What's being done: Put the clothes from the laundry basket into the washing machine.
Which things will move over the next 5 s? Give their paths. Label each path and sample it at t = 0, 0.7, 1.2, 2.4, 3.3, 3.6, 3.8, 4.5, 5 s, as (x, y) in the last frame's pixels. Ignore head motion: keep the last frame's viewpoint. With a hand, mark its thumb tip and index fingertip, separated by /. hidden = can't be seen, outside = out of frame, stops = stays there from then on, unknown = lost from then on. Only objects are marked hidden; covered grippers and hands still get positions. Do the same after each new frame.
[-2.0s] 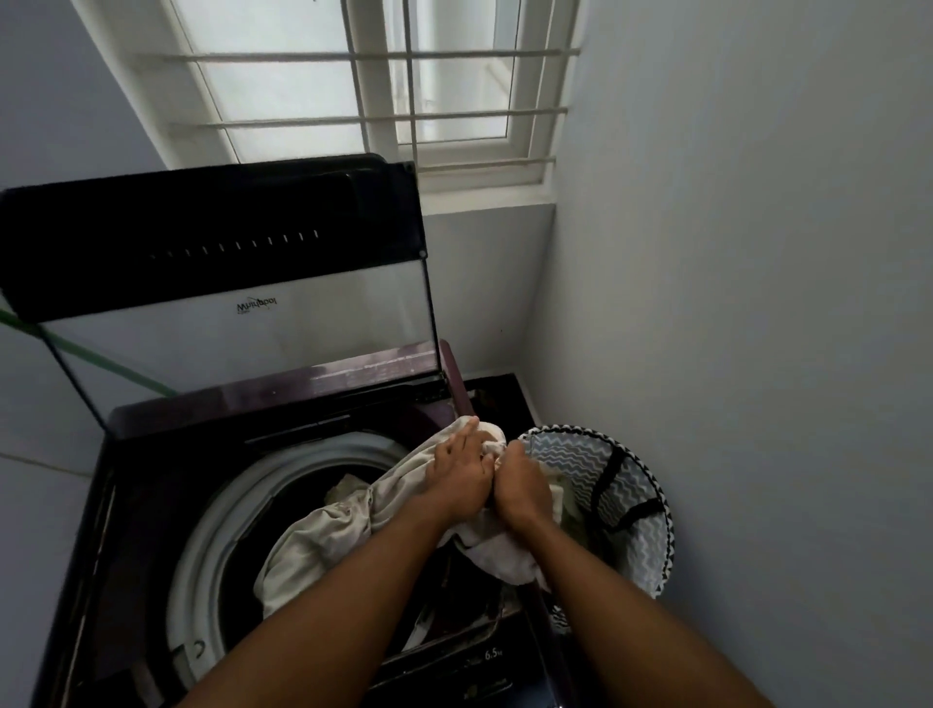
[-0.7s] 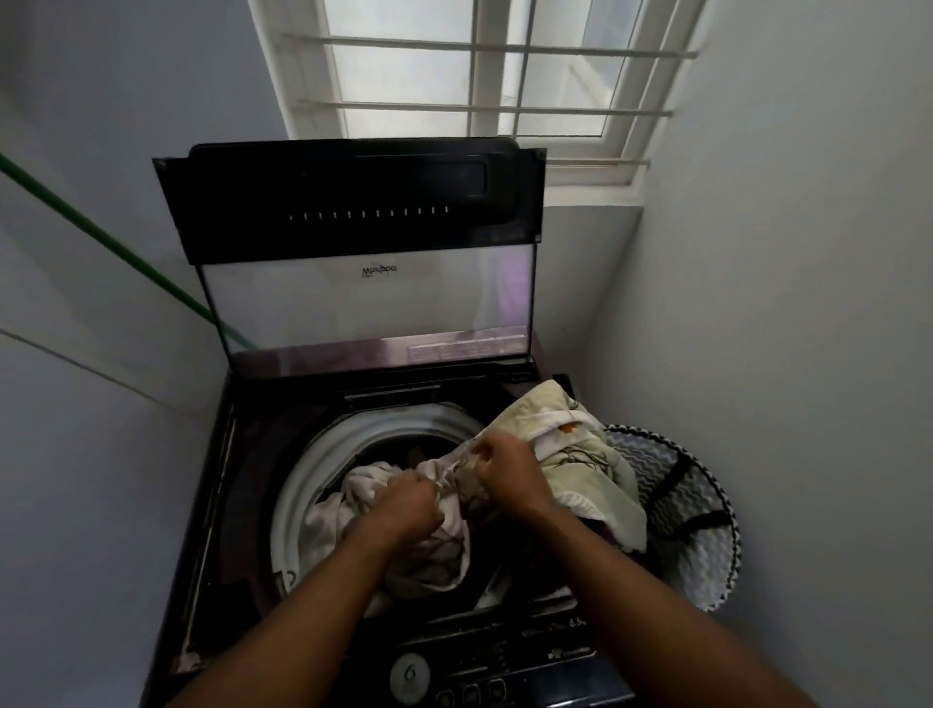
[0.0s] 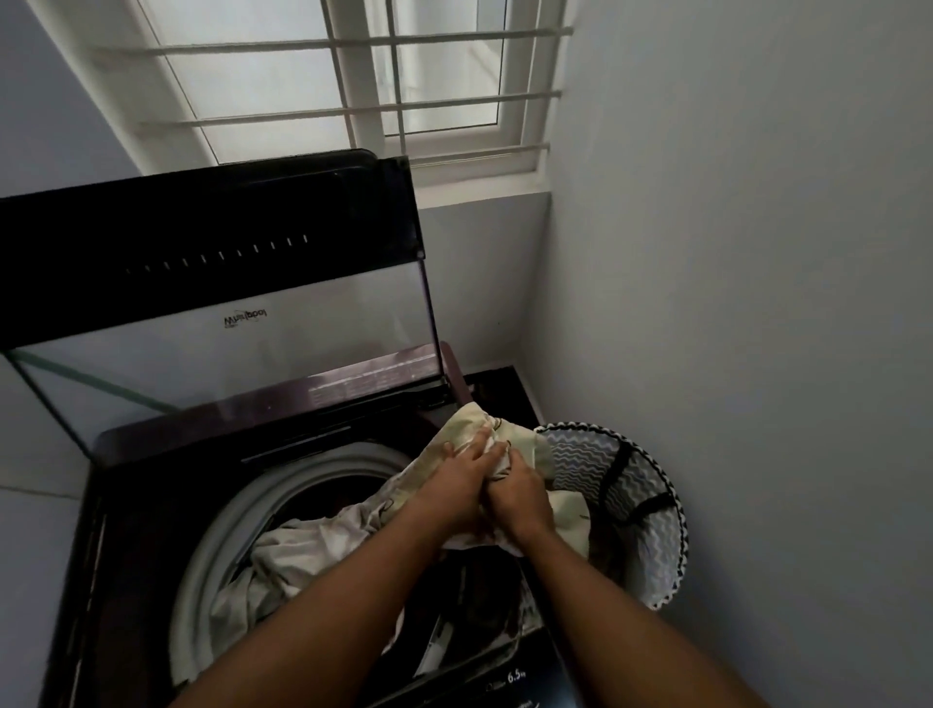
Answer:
cream floral bedsheet: (415, 504) (409, 511) (412, 546) (393, 547) (408, 512) (409, 512) (411, 520) (431, 516) (449, 499)
left hand: (489, 527)/(501, 432) (500, 512)/(510, 463) (422, 509)/(420, 504) (338, 555)/(338, 518) (498, 480)/(495, 441) (490, 476)/(496, 445) (491, 480)/(496, 457) (315, 511)/(295, 513) (335, 603)/(337, 557)
right hand: (479, 470)/(497, 444) (496, 480)/(508, 467) (439, 500)/(439, 481) (383, 495)/(384, 468) (495, 479)/(525, 431) (491, 476)/(505, 447) (494, 473)/(501, 462) (309, 519)/(311, 500) (326, 607)/(344, 552)

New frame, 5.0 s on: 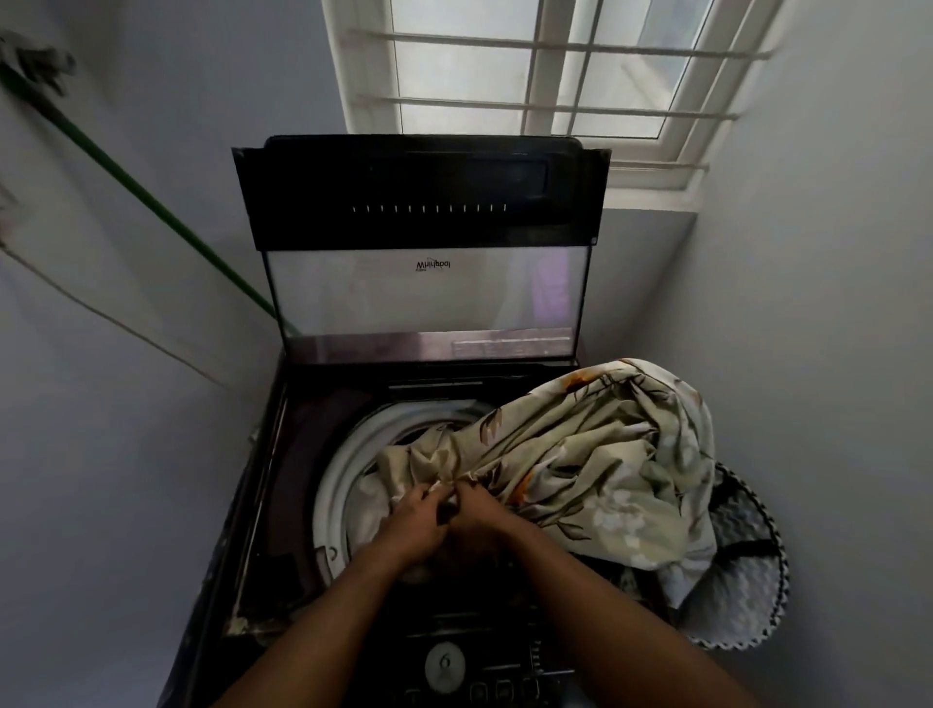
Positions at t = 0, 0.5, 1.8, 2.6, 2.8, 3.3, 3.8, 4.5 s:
cream floral bedsheet: (561, 467) (537, 479) (540, 466) (538, 485) (510, 495) (504, 484) (495, 460) (455, 502)
left hand: (449, 524)/(451, 490) (582, 469)/(585, 421) (493, 477)/(507, 411) (494, 488)/(481, 418) (569, 504)/(570, 425) (576, 511)/(589, 446) (478, 462)/(480, 456) (449, 485)/(428, 465)
right hand: (441, 526)/(456, 489) (581, 449)/(643, 405) (486, 458)/(490, 447) (491, 455)/(489, 440) (558, 440)/(587, 399) (583, 462)/(612, 418) (490, 459)/(512, 408) (471, 462)/(480, 452)

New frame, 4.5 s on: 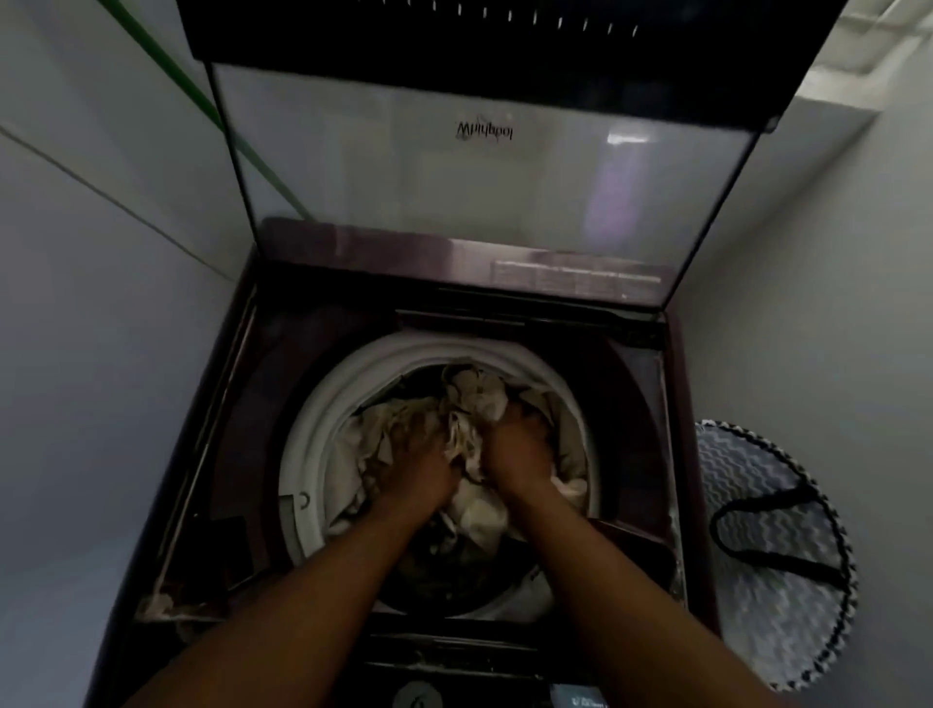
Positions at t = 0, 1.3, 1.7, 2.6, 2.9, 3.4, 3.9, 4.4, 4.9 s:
cream floral bedsheet: (464, 460) (457, 485) (513, 436) stops
pink striped garment: (682, 534) (682, 534) (682, 534) (682, 534) (682, 534) (663, 510) (678, 538) (790, 526) (801, 490)
left hand: (459, 443)/(438, 411) (471, 487)/(481, 442) (545, 444)/(555, 420) (742, 522)/(738, 517) (697, 520)/(689, 497) (644, 520)/(652, 486) (683, 518)/(686, 487) (786, 485)/(769, 457) (714, 381)/(729, 369)
right hand: (492, 421)/(504, 407) (493, 485)/(511, 459) (583, 430)/(584, 427) (733, 562)/(753, 575) (671, 512)/(678, 519) (663, 515)/(677, 525) (694, 494)/(691, 507) (804, 477)/(800, 484) (767, 383)/(762, 374)

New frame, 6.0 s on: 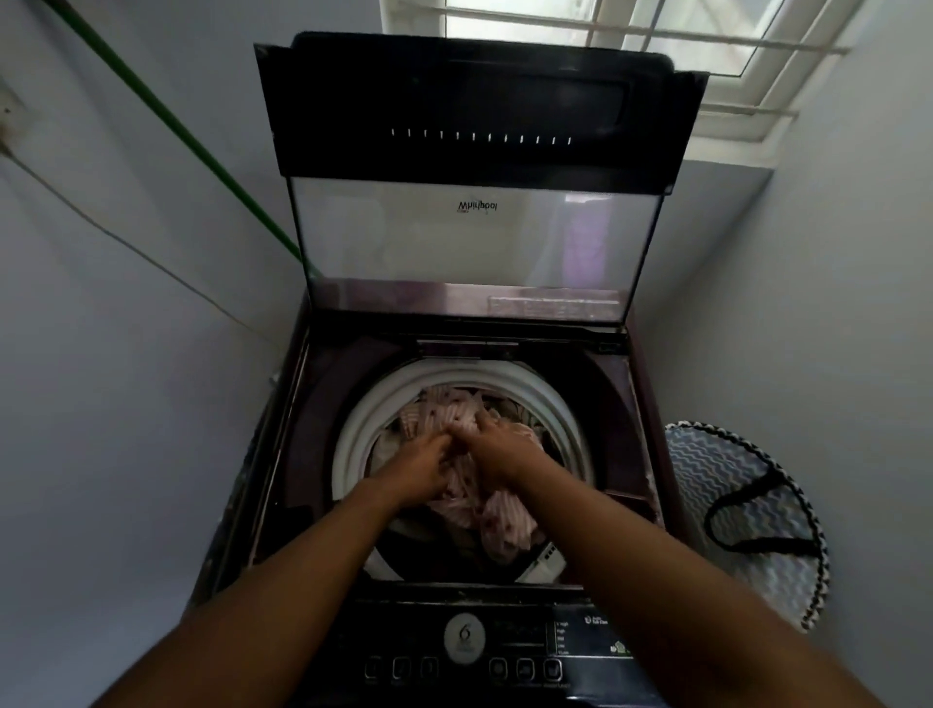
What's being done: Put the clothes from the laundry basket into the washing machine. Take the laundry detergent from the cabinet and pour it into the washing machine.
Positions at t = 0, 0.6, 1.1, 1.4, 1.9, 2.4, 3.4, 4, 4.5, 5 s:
pink striped garment: (469, 470) (448, 488) (456, 483) (464, 491) (439, 571) (439, 571) hidden hidden hidden hidden
left hand: (448, 478)/(464, 440) (432, 505)/(442, 465) (433, 476)/(438, 459) (440, 453)/(428, 436) (353, 279)/(341, 224) outside unknown
right hand: (481, 495)/(450, 424) (455, 512)/(439, 445) (464, 503)/(445, 434) (450, 479)/(451, 421) (417, 258)/(442, 223) outside unknown

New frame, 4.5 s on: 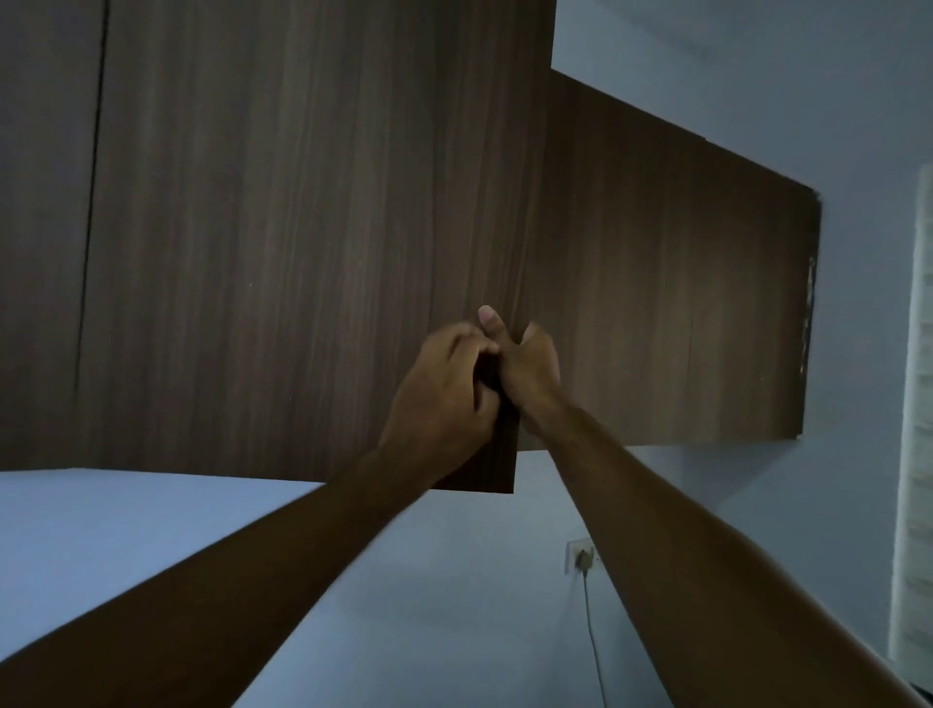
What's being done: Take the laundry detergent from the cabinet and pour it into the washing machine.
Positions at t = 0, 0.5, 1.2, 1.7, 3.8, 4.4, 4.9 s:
wooden cabinet door: (313, 234) (306, 230) outside outside outside stops
colorful detergent bag: hidden hidden hidden hidden (179, 339) (179, 339) (204, 325)
left hand: (494, 377)/(489, 346) (504, 344)/(482, 272) unknown
right hand: (482, 307)/(499, 336) (526, 319)/(513, 350) unknown

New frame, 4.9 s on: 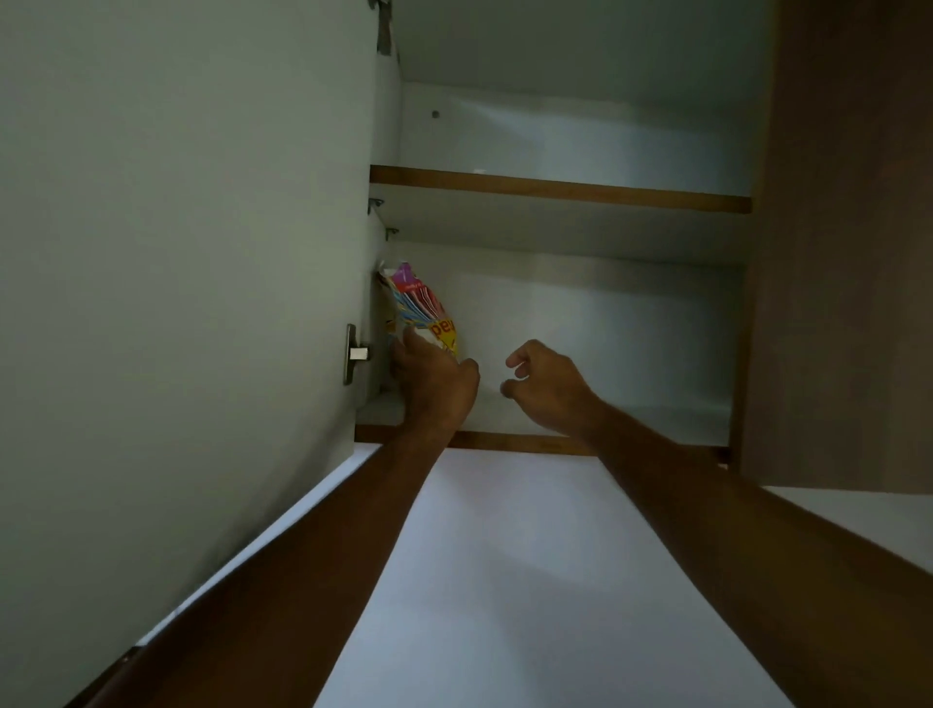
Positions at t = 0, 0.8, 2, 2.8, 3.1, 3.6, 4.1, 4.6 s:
colorful detergent bag: (418, 321) (484, 335) (568, 326) outside hidden hidden hidden hidden
left hand: (469, 365)/(410, 327) (492, 377)/(454, 357) (602, 361)/(572, 343) outside unknown
right hand: (502, 384)/(509, 361) (508, 405)/(532, 377) (618, 324)/(581, 354) outside unknown

